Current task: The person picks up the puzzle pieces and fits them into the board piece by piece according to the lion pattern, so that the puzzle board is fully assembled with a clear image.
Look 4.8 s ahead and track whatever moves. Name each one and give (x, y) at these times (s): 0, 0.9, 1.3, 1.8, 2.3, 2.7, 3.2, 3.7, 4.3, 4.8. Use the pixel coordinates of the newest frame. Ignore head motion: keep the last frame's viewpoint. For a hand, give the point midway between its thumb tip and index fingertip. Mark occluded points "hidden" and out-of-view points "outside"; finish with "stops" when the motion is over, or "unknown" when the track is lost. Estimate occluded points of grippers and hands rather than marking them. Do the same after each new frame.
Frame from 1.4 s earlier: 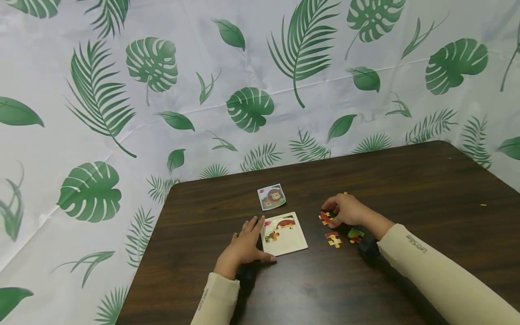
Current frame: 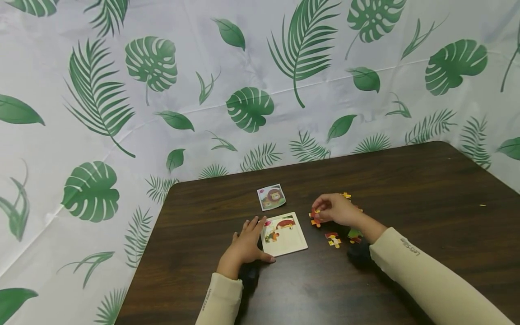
red and orange puzzle piece: (316, 218) (284, 231) (280, 234) stops
right hand: (317, 213) (285, 225) (282, 227) (282, 228) (281, 229) (280, 230) (282, 232) (294, 225) (328, 233) (335, 239)

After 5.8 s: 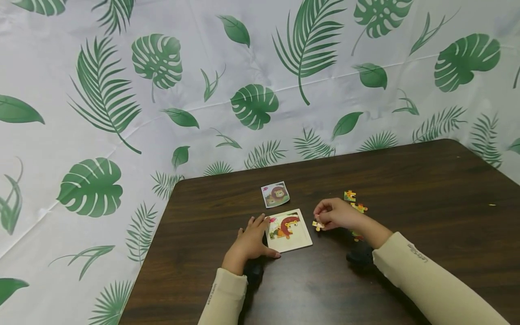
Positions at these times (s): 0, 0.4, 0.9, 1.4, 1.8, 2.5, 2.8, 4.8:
yellow and red lion face puzzle piece: (318, 225) (301, 225) (294, 226) stops
right hand: (318, 217) (305, 216) (300, 219) (299, 220) (299, 221) (299, 222) (298, 222) (351, 194)

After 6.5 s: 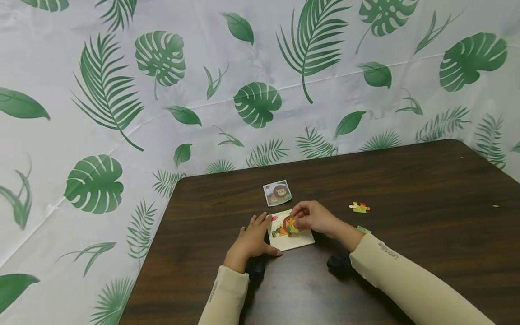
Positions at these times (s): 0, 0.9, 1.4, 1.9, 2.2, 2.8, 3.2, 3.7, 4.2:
orange and green lion cub puzzle piece: (292, 225) (279, 238) stops
right hand: (295, 220) (284, 234) (283, 236) (281, 238) (281, 238) (292, 225) (291, 225) (288, 229) (284, 238)

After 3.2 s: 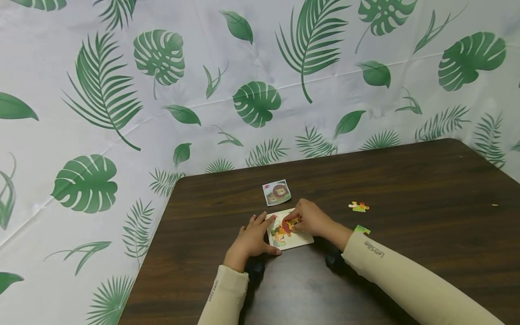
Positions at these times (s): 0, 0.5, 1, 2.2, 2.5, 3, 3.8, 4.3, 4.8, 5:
right hand: (291, 225) (288, 228) (283, 237) (285, 237) (301, 218) (354, 201) (361, 207) (362, 207) (360, 203) (354, 202)

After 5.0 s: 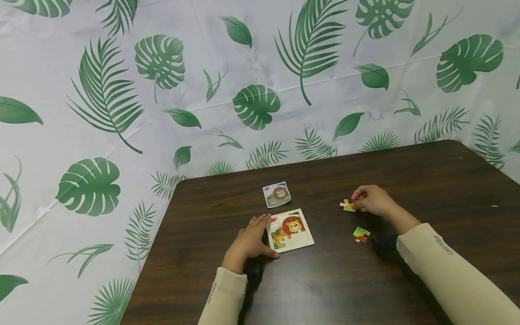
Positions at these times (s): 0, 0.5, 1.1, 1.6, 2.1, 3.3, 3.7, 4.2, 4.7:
light green puzzle piece with cream and red tabs: (349, 206) (331, 209) (314, 217) (301, 227) (295, 235) (291, 239) stops
right hand: (354, 204) (337, 206) (319, 214) (306, 221) (299, 229) (296, 235) stops

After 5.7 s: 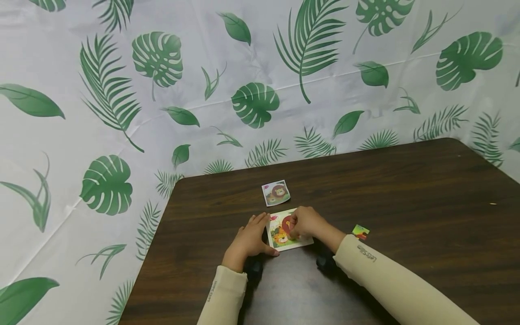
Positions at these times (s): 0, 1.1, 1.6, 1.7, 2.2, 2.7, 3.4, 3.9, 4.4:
green and red corner puzzle piece: (361, 232) (361, 232) (361, 232) (360, 233) (358, 232) (353, 230) (329, 224) (319, 225) (308, 227)
right hand: (294, 235) (328, 214) (355, 224) (358, 226) (359, 232) (355, 229) (329, 220) (319, 218) (309, 224)

